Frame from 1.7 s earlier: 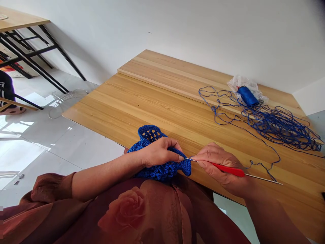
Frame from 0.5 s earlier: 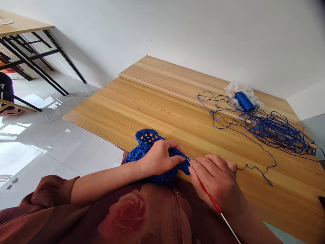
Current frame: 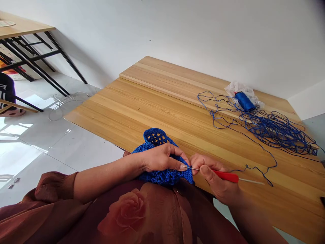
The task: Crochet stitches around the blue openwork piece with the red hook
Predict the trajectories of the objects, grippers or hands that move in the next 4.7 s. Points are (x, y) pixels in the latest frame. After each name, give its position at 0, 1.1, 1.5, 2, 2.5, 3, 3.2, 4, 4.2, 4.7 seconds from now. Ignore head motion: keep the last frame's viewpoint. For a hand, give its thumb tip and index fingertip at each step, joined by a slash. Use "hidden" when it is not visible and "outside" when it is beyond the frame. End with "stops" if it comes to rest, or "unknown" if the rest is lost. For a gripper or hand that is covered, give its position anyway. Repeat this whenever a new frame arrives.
red-handled crochet hook: (225, 176) (212, 189) (224, 196) (237, 201) (216, 183) (226, 174) (227, 171) (230, 178) (217, 188) (207, 196)
left hand: (189, 170)/(189, 168) (194, 162)/(190, 161) (189, 164)/(184, 160) (182, 171)/(182, 167) (188, 169)/(183, 164) (186, 159)/(182, 159) (185, 159)/(181, 159) (184, 162)/(181, 161) (185, 162)/(182, 161) (188, 163)/(185, 161)
right hand: (203, 167)/(197, 175) (197, 164)/(194, 163) (202, 173)/(194, 165) (206, 182)/(190, 173) (194, 168)/(188, 160) (204, 164)/(194, 163) (204, 164)/(193, 163) (196, 167)/(188, 166) (193, 166)/(189, 168) (183, 172)/(186, 156)

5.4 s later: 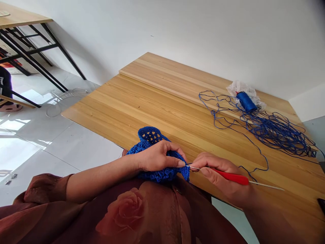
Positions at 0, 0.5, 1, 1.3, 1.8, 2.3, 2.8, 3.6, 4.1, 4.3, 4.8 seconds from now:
red-handled crochet hook: (234, 178) (212, 194) (213, 193) (214, 191) (207, 195) (207, 200) (208, 199) (223, 195) (233, 208) (239, 202) (223, 188)
left hand: (187, 166)/(186, 164) (189, 161)/(186, 160) (192, 165)/(188, 160) (190, 162)/(189, 158) (188, 161)/(191, 160) (190, 165)/(194, 164) (191, 165)/(194, 165) (189, 162)/(188, 160) (184, 176)/(185, 172) (183, 178)/(184, 174) (188, 172)/(186, 166)
right hand: (201, 170)/(192, 172) (190, 176)/(188, 163) (195, 168)/(191, 160) (194, 165)/(195, 165) (185, 164)/(190, 152) (182, 169)/(186, 157) (184, 167)/(188, 159) (200, 170)/(193, 165) (201, 184)/(189, 173) (203, 186)/(188, 180) (195, 172)/(191, 166)

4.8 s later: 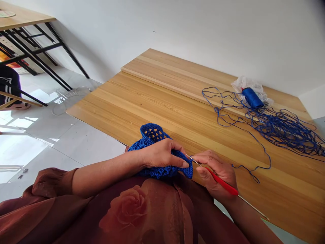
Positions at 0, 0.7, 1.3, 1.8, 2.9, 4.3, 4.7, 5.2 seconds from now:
blue openwork crochet piece: (158, 154) (158, 154) (157, 154) (158, 153) (156, 157) (153, 158) (156, 153) (158, 151)
red-handled crochet hook: (225, 185) (229, 168) (228, 174) (210, 194) (242, 195) (210, 196) (216, 186) (225, 192)
left hand: (189, 168)/(187, 163) (186, 160)/(182, 158) (186, 160)/(183, 158) (191, 161)/(187, 158) (185, 169)/(186, 167) (187, 163)/(185, 160) (190, 157)/(190, 156) (191, 158)/(186, 155)
right hand: (197, 168)/(192, 162) (200, 160)/(192, 165) (192, 159)/(195, 168) (186, 167)/(188, 154) (205, 176)/(191, 175) (193, 166)/(190, 161) (186, 159)/(192, 153) (201, 164)/(195, 160)

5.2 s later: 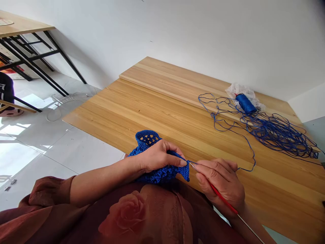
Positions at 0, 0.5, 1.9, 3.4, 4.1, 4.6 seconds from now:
red-handled crochet hook: (224, 201) (231, 214) (228, 175) (219, 210) (217, 194) (209, 200)
left hand: (190, 166)/(185, 163) (183, 175)/(181, 170) (185, 164)/(181, 163) (186, 167)/(185, 162) (188, 167)/(183, 164) (189, 170)/(189, 166)
right hand: (199, 172)/(194, 168) (199, 184)/(189, 173) (199, 169)/(189, 168) (196, 179)/(189, 172) (192, 174)/(188, 169) (183, 173)/(185, 154)

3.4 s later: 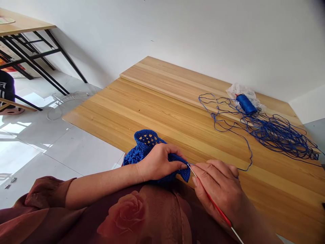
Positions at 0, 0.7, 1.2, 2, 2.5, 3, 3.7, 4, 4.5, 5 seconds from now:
red-handled crochet hook: (218, 209) (217, 194) (209, 199) (237, 199) (222, 188) (229, 177) (213, 191) (205, 197) (235, 198) (214, 191)
left hand: (187, 166)/(185, 162) (188, 166)/(184, 163) (189, 169)/(189, 166) (185, 172)/(184, 169) (185, 172)/(185, 163) (184, 163)/(180, 163) (184, 163)/(183, 162) (186, 165)/(184, 164) (186, 165)/(186, 165) (190, 161)/(185, 159)
right hand: (196, 178)/(189, 171) (192, 173)/(188, 168) (183, 173)/(186, 153) (204, 179)/(190, 174) (195, 168)/(190, 163) (199, 169)/(190, 168) (185, 165)/(187, 163) (180, 173)/(184, 156) (201, 174)/(190, 170) (191, 172)/(188, 162)

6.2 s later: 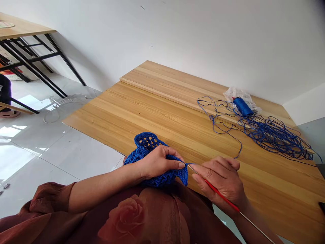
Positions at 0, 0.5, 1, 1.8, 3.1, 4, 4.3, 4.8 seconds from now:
red-handled crochet hook: (226, 200) (232, 208) (219, 187) (225, 170) (217, 195) (233, 194) (234, 209) (213, 197)
left hand: (188, 168)/(185, 167) (184, 173)/(182, 172) (185, 174)/(183, 172) (184, 166)/(180, 166) (186, 168)/(183, 166) (186, 168)/(185, 167) (186, 167)/(185, 168) (189, 166)/(184, 165)
right hand: (196, 173)/(192, 168) (197, 181)/(186, 176) (193, 172)/(190, 177) (193, 167)/(191, 174) (186, 170)/(192, 167) (199, 177)/(187, 174) (199, 181)/(186, 175) (191, 180)/(187, 167)

